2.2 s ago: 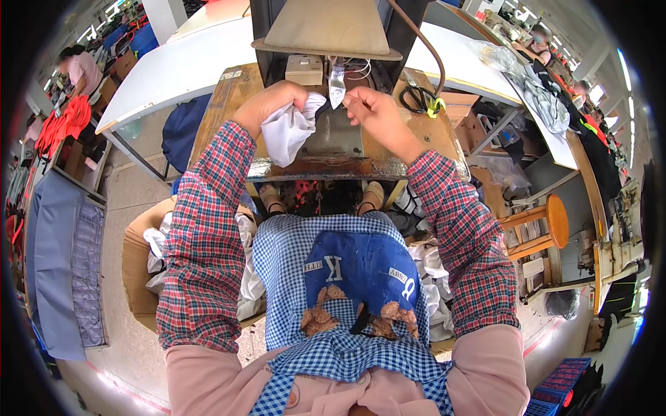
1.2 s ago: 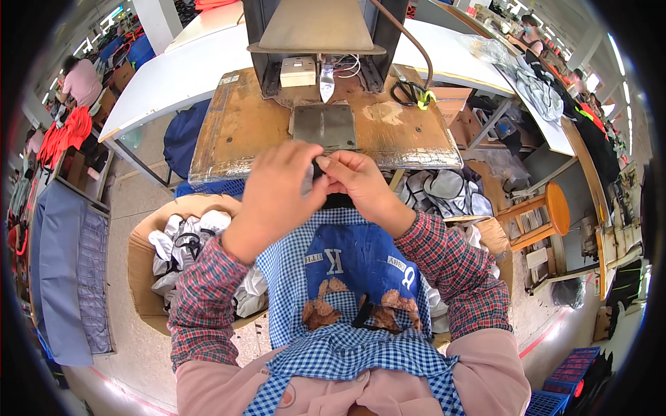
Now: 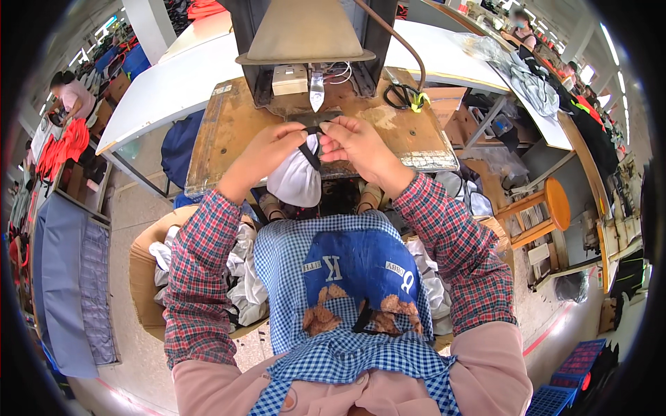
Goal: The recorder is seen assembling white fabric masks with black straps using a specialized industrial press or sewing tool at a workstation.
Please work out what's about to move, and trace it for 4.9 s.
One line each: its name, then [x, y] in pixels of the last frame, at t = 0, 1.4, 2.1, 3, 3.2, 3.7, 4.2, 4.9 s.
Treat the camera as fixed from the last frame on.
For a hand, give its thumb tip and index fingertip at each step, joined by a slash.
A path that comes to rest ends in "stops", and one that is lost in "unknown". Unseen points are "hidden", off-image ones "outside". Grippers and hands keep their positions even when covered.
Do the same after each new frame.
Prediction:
white fabric mask with black strap: [297, 177] [307, 160] [306, 160] [299, 201] [307, 207] [309, 200] [304, 171] [297, 164]
left hand: [303, 135]/[304, 139] [305, 116]/[314, 123] [307, 116]/[314, 121] [298, 151]/[307, 153] [308, 159]/[312, 162] [313, 151]/[309, 161] [305, 125]/[312, 131] [299, 116]/[308, 123]
right hand: [324, 125]/[321, 135] [330, 105]/[324, 111] [330, 104]/[323, 110] [346, 158]/[343, 152] [334, 160]/[331, 152] [331, 152]/[328, 151] [328, 125]/[322, 128] [327, 116]/[322, 118]

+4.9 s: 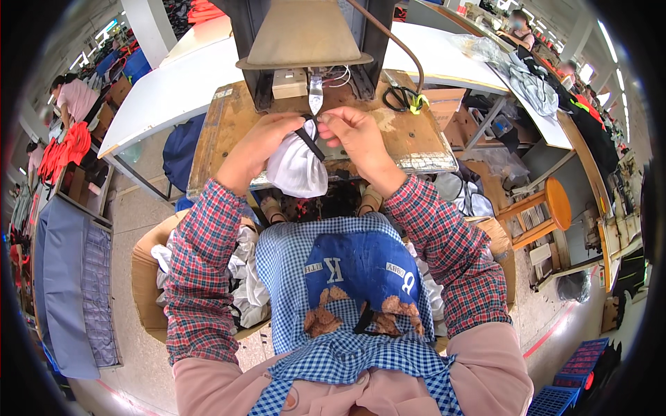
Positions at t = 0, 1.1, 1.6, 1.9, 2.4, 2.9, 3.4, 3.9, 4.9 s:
white fabric mask with black strap: [298, 164] [489, 277] [492, 293] [492, 293] hidden hidden hidden hidden hidden
white fabric mask with black strap: hidden hidden hidden hidden hidden hidden hidden [232, 244] [257, 227]
right hand: [328, 119]/[322, 120] [477, 285]/[465, 291] [411, 232]/[412, 222] [339, 222]/[342, 198] [360, 212]/[359, 200] [362, 215]/[361, 207] [363, 215]/[361, 209] [358, 215]/[357, 211] [331, 235]/[330, 212]

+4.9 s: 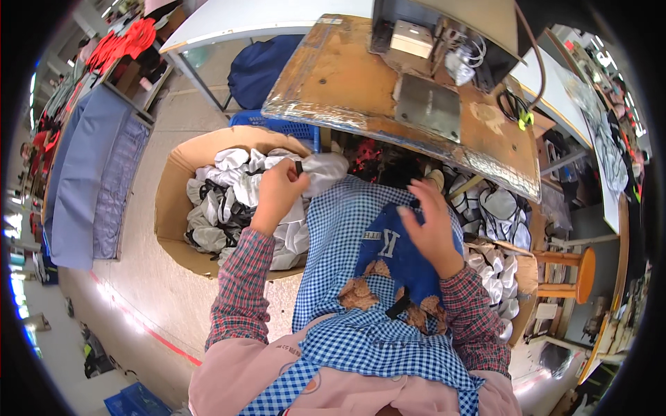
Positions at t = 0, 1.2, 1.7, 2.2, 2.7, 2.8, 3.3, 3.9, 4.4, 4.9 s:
white fabric mask with black strap: [323, 172] [398, 266] [370, 258] [365, 248] [378, 167] [378, 153] [390, 105] [390, 98] [386, 97] [381, 146]
left hand: [305, 176]/[297, 177] [404, 245]/[401, 223] [384, 232]/[389, 216] [386, 226]/[395, 213] [412, 143]/[416, 142] [410, 126]/[413, 130] [416, 88]/[415, 93] [414, 79]/[418, 82] [413, 82]/[417, 84] [414, 124]/[422, 126]
right hand: [405, 212]/[413, 187] [410, 231]/[407, 219] [418, 222]/[416, 213] [420, 224]/[418, 208] [451, 147]/[446, 144] [451, 136]/[448, 133] [452, 94]/[449, 97] [454, 86]/[451, 89] [458, 85]/[452, 90] [447, 117]/[433, 123]

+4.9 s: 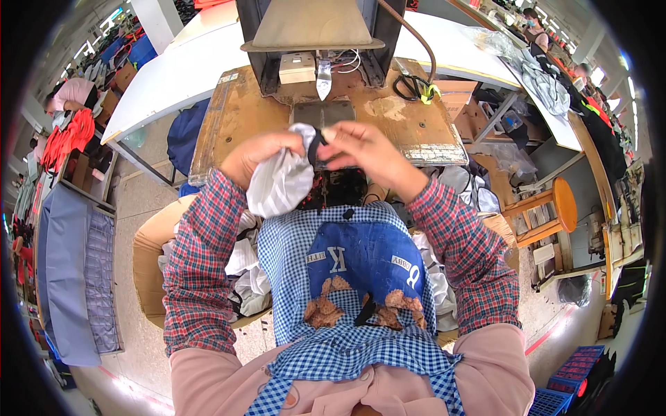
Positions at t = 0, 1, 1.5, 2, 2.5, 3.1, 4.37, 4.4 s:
white fabric mask with black strap: [282, 179] [293, 234] [294, 181] [299, 157] [302, 154] [305, 153] [293, 183] [293, 185]
left hand: [303, 150]/[313, 148] [315, 189]/[315, 189] [312, 137]/[313, 139] [312, 113]/[315, 115] [313, 108]/[317, 110] [311, 106]/[317, 108] [307, 132]/[310, 138] [310, 135]/[311, 140]
right hand: [330, 131]/[323, 140] [334, 175]/[332, 184] [335, 127]/[332, 138] [334, 102]/[332, 110] [334, 99]/[330, 105] [335, 96]/[328, 102] [346, 139]/[347, 133] [345, 141]/[346, 133]

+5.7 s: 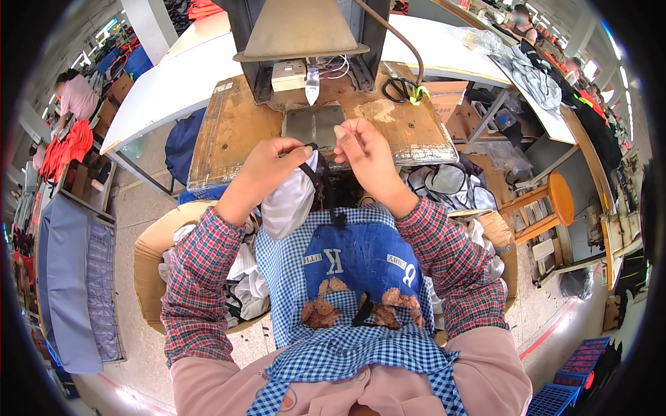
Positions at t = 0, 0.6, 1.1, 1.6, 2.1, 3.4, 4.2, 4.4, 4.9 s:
white fabric mask with black strap: [289, 200] [290, 197] [276, 182] [276, 157] [277, 156] hidden hidden hidden hidden
left hand: [308, 153]/[305, 157] [309, 151]/[307, 156] [297, 134]/[294, 139] [298, 112]/[293, 116] [301, 111]/[294, 116] [298, 195]/[298, 186] [479, 368]/[465, 380] [477, 351]/[451, 367] [409, 324]/[401, 320]
right hand: [334, 135]/[336, 137] [327, 139]/[327, 145] [325, 141]/[322, 142] [336, 146]/[331, 147] [335, 149]/[330, 149] [451, 246]/[453, 231] [404, 236]/[401, 231] [417, 221]/[417, 218] [442, 281]/[443, 270]

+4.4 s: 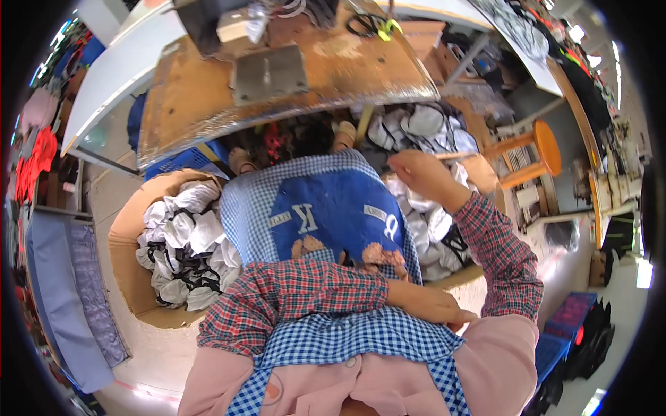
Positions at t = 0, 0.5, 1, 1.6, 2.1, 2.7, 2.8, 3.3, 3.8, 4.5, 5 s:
white fabric mask with black strap: hidden hidden hidden [183, 232] [215, 197] [275, 236] [275, 235] [275, 240] [264, 206] [225, 101] [225, 87]
left hand: [472, 317]/[444, 333] [395, 289]/[387, 284] [176, 225]/[162, 234] [170, 236]/[160, 242] [202, 200]/[183, 173] [286, 220]/[270, 185] [290, 218]/[274, 191] [283, 218]/[293, 195] [272, 180]/[276, 164] [232, 73]/[233, 80] [234, 58]/[229, 66]
right hand: [396, 168]/[396, 165] [426, 230]/[427, 218] [417, 195]/[416, 184] [363, 177]/[357, 171] [271, 194]/[252, 175] [282, 197]/[271, 187] [285, 193]/[276, 182] [298, 203]/[283, 186] [301, 162]/[303, 154] [276, 57]/[279, 62] [274, 39]/[276, 47]

